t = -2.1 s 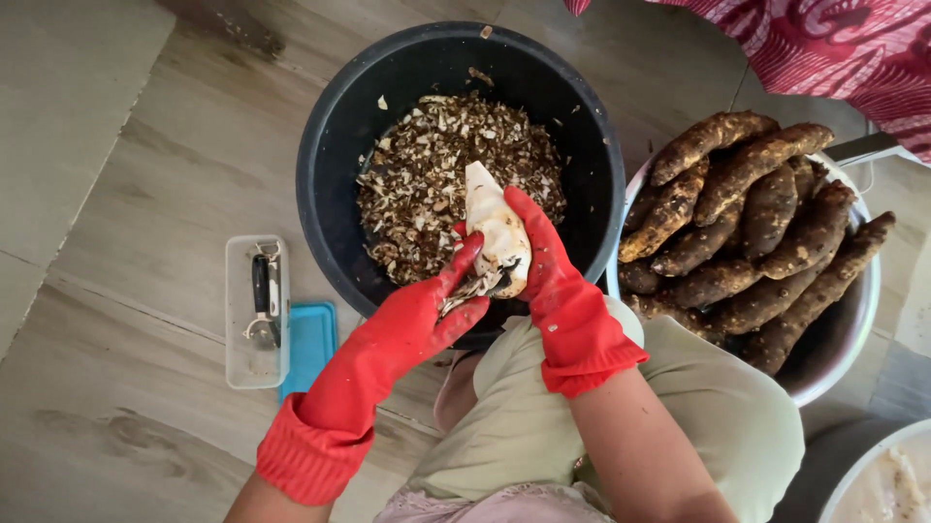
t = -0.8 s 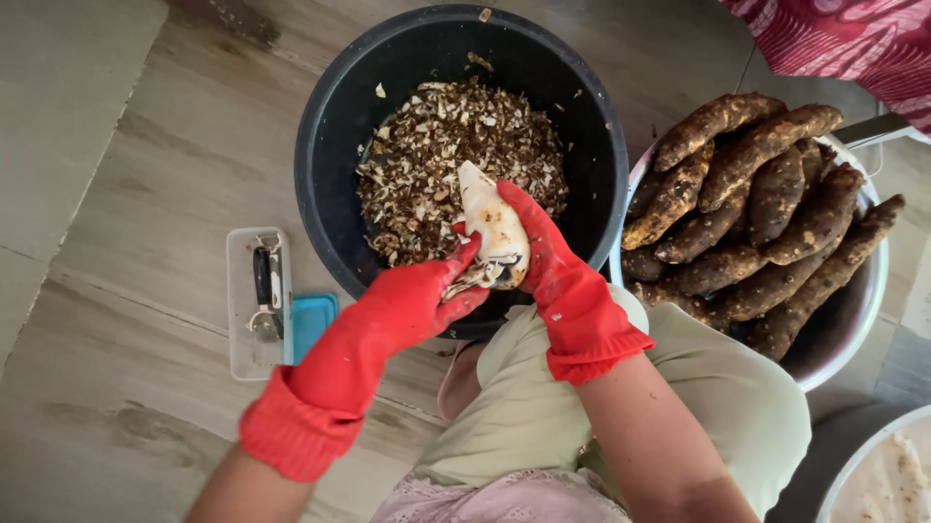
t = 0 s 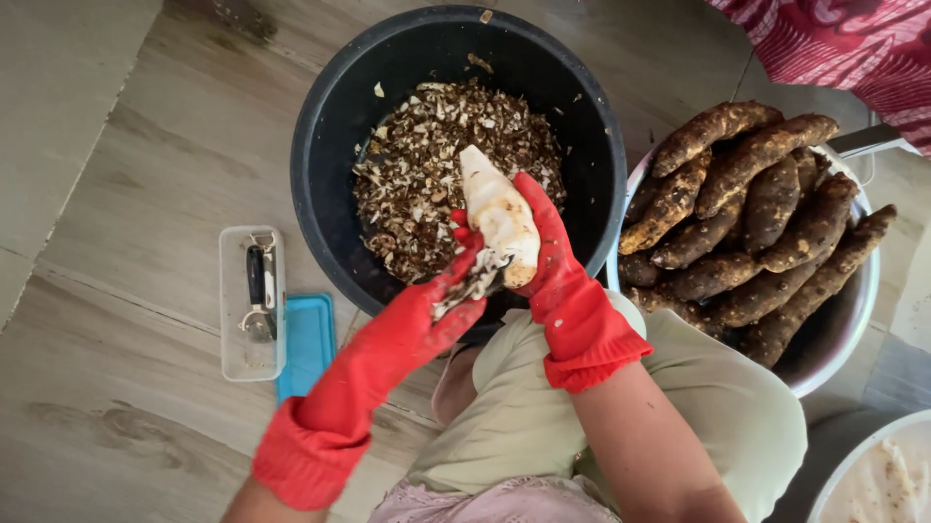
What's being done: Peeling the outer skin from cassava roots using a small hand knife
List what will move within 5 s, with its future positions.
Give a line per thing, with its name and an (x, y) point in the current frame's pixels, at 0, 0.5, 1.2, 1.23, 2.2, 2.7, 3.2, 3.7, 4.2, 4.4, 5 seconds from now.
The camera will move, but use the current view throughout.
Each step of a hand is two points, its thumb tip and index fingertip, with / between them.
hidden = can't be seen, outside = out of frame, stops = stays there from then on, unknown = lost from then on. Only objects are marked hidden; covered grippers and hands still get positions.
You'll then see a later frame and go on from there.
white peeled tapered cassava root: (499, 215) (518, 206) (507, 211) (507, 211) (525, 205) (536, 214) (545, 208) (540, 210) (567, 207) (570, 201) (814, 239)
small yellow-handled knife: (460, 295) (472, 290) (463, 289) (461, 289) (458, 294) (476, 270) (485, 264) (484, 264) (496, 286) (483, 273) (406, 306)
left hand: (485, 304)/(486, 239) (494, 286)/(506, 233) (465, 243)/(474, 254) (454, 240)/(476, 264) (487, 303)/(479, 237) (490, 261)/(471, 210) (508, 254)/(473, 208) (507, 253)/(468, 206) (483, 206)/(472, 204) (463, 199)/(476, 217) (413, 247)/(417, 262)
right hand: (525, 182)/(477, 196) (533, 176)/(484, 187) (538, 172)/(483, 180) (541, 169)/(483, 178) (544, 171)/(493, 186) (524, 186)/(503, 190) (538, 185)/(513, 193) (551, 186)/(507, 196) (558, 176)/(522, 184) (546, 166)/(536, 179) (737, 211)/(741, 209)

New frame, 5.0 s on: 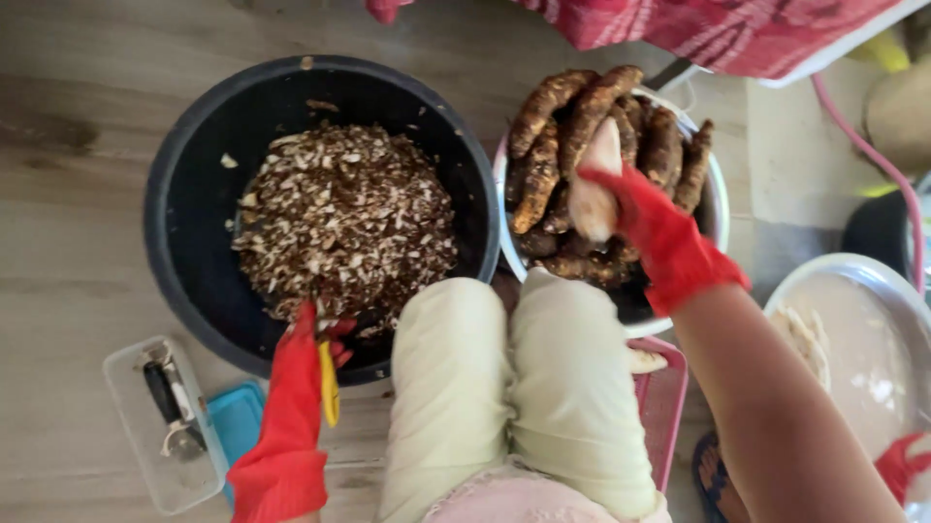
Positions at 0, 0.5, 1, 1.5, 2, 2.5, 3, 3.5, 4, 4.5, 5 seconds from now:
white peeled tapered cassava root: (595, 182) (655, 400) (649, 416) (649, 416) (649, 416) (649, 416) hidden hidden hidden hidden hidden
small yellow-handled knife: (324, 360) (292, 382) (215, 330) (333, 225) (362, 211) (281, 224) (291, 204) (304, 167) (333, 160) (362, 149) (329, 147)
brown-skinned tapered cassava root: hidden (561, 283) (561, 283) (561, 283) (575, 280) (586, 190) (378, 67) (370, 149) (388, 164) (397, 162) (370, 139)
left hand: (309, 301)/(321, 313) (281, 333)/(292, 347) (199, 292)/(207, 291) (340, 189)/(321, 170) (357, 171)/(335, 137) (266, 185)/(235, 148) (265, 169)/(232, 122) (396, 187)/(247, 55) (410, 183)/(288, 75) (409, 169)/(312, 86) (356, 167)/(306, 99)
right hand: (569, 169)/(576, 165) (637, 366)/(638, 380) (690, 347)/(707, 353) (564, 287)/(580, 272) (564, 287)/(567, 281) (631, 173)/(622, 169) (434, 14)/(394, 35) (377, 88)/(337, 112) (392, 117)/(370, 135) (385, 107)/(359, 124) (398, 98)/(367, 114)

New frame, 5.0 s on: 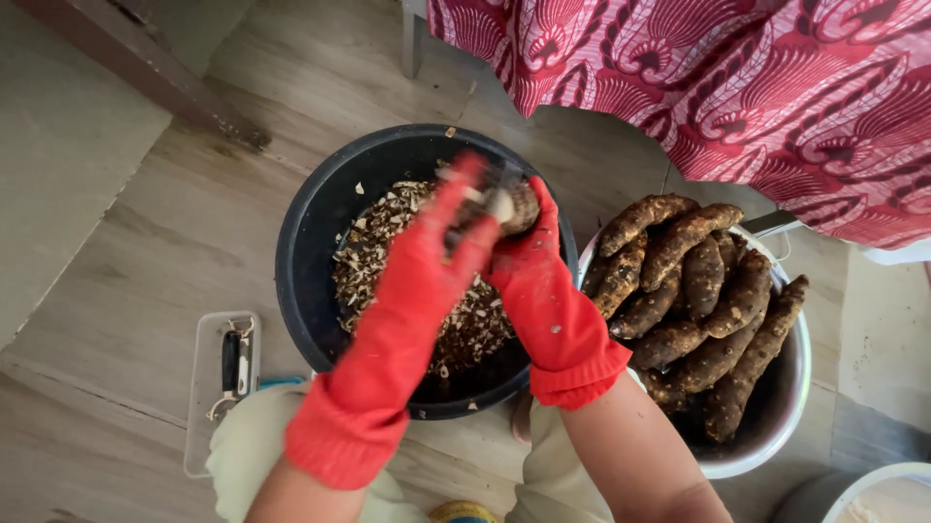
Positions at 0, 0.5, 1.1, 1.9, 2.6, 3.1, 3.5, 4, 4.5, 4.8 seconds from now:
small yellow-handled knife: (477, 203) (384, 223) (417, 190) (447, 191) (431, 194) (465, 214) (492, 269) (454, 202) (469, 220) (427, 175)
brown-skinned tapered cassava root: (498, 205) (488, 197) (453, 221) (493, 188) (482, 210) (483, 214) (490, 208) (479, 219) (487, 198) (479, 217)
left hand: (493, 225)/(474, 164) (414, 227)/(386, 169) (430, 213)/(392, 136) (451, 207)/(420, 170) (415, 186)/(420, 188) (447, 217)/(448, 227) (484, 268)/(475, 286) (449, 205)/(449, 241) (457, 221)/(470, 245) (414, 175)/(408, 177)
right hand: (534, 180)/(502, 184) (459, 235)/(468, 168) (455, 249)/(437, 192) (487, 240)/(497, 173) (497, 178)/(470, 199) (493, 217)/(489, 202) (467, 261)/(504, 186) (484, 210)/(485, 198) (474, 245)/(500, 181) (489, 194)/(465, 201)

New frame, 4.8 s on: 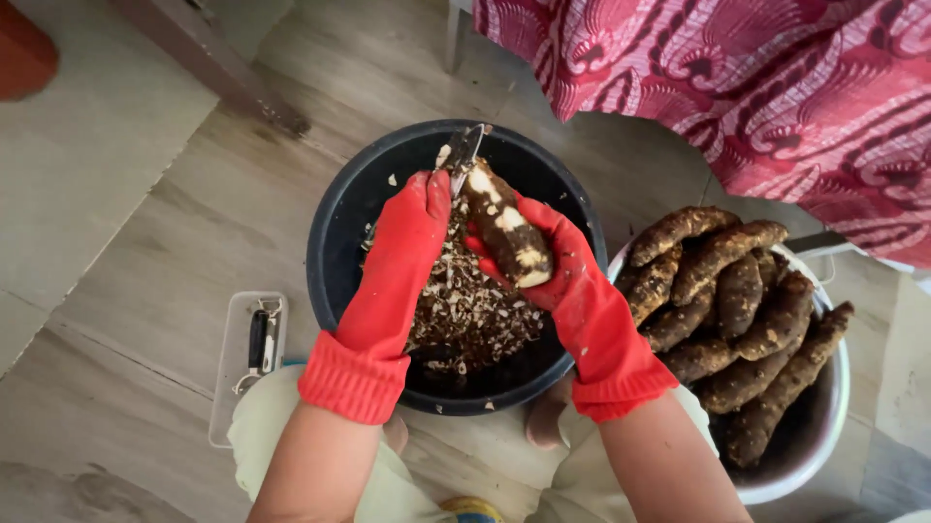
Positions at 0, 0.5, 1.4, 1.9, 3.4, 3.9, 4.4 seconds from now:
small yellow-handled knife: (457, 177) (520, 271) (525, 278) (513, 247) (471, 187) (495, 227) (489, 211)
brown-skinned tapered cassava root: (506, 224) (524, 215) (529, 216) (522, 210) (510, 221) (512, 215) (512, 205)
left hand: (444, 178)/(437, 178) (508, 262)/(505, 270) (499, 268)/(502, 285) (503, 230)/(505, 250) (459, 191)/(463, 204) (477, 226)/(473, 240) (477, 213)/(481, 234)
right hand: (518, 201)/(493, 206) (537, 198)/(527, 199) (518, 223)/(521, 198) (535, 215)/(536, 196) (528, 204)/(511, 215) (530, 214)/(519, 214) (538, 198)/(519, 196)

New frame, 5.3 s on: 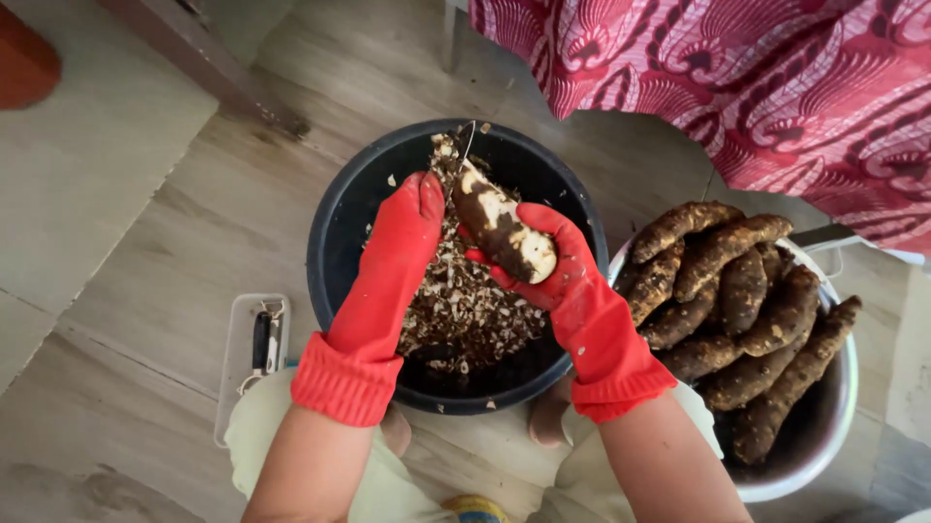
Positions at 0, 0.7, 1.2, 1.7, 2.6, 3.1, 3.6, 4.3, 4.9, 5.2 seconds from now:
small yellow-handled knife: (449, 186) (488, 216) (465, 184) (498, 267) (481, 211) (484, 268) (480, 267) (482, 221) (462, 272) (467, 270)
brown-skinned tapered cassava root: (502, 224) (503, 209) (501, 216) (522, 204) (516, 205) (526, 197) (520, 202) (512, 221) (521, 220) (530, 219)
left hand: (433, 188)/(432, 184) (474, 218)/(474, 232) (448, 184)/(453, 192) (489, 256)/(490, 264) (472, 221)/(470, 216) (479, 285)/(485, 258) (473, 277)/(476, 240) (473, 259)/(477, 234) (472, 274)/(482, 249) (492, 271)/(490, 234)
right hand: (522, 203)/(493, 221) (525, 202)/(504, 216) (527, 198)/(507, 206) (555, 191)/(535, 199) (542, 186)/(520, 201) (550, 179)/(513, 187) (540, 194)/(519, 185) (530, 213)/(508, 207) (554, 219)/(548, 207) (578, 212)/(555, 212)

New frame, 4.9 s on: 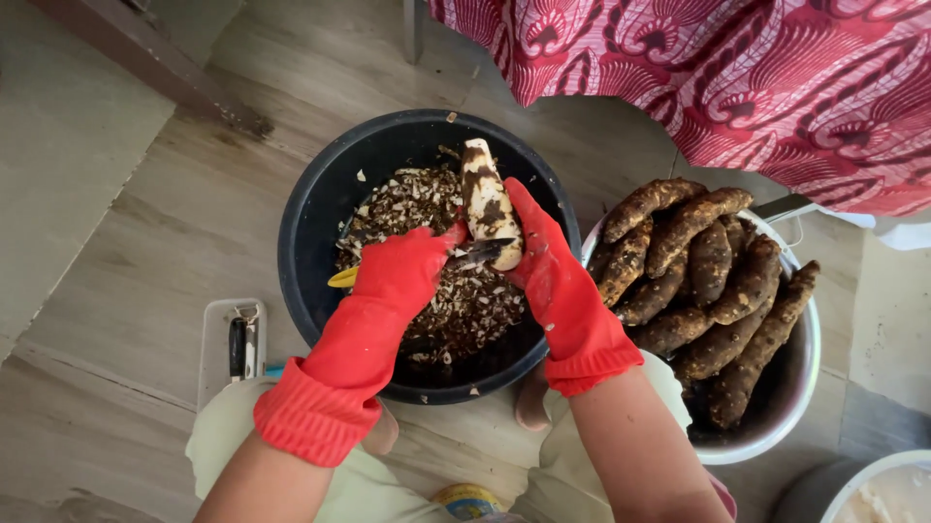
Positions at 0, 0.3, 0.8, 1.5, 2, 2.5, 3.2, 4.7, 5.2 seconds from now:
small yellow-handled knife: (433, 260) (439, 258) (461, 221) (460, 245) (457, 240) (440, 259) (462, 243) (448, 245) (457, 242)
brown-skinned tapered cassava root: (490, 205) (497, 202) (485, 203) (485, 202) (479, 210) (497, 192) (496, 189) (499, 179) (496, 186)
left hand: (443, 261)/(453, 236) (463, 257)/(459, 220) (461, 234)/(467, 219) (469, 211)/(448, 238) (455, 208)/(446, 236) (442, 260)/(451, 239) (421, 282)/(410, 293) (433, 262)/(441, 239) (451, 268)/(428, 265)
right hand: (522, 201)/(516, 190) (543, 192)/(522, 194) (495, 204)/(502, 180) (509, 180)/(497, 180) (495, 195)/(493, 186) (517, 201)/(523, 167) (524, 176)/(503, 170) (508, 183)/(511, 150) (537, 200)/(518, 175)

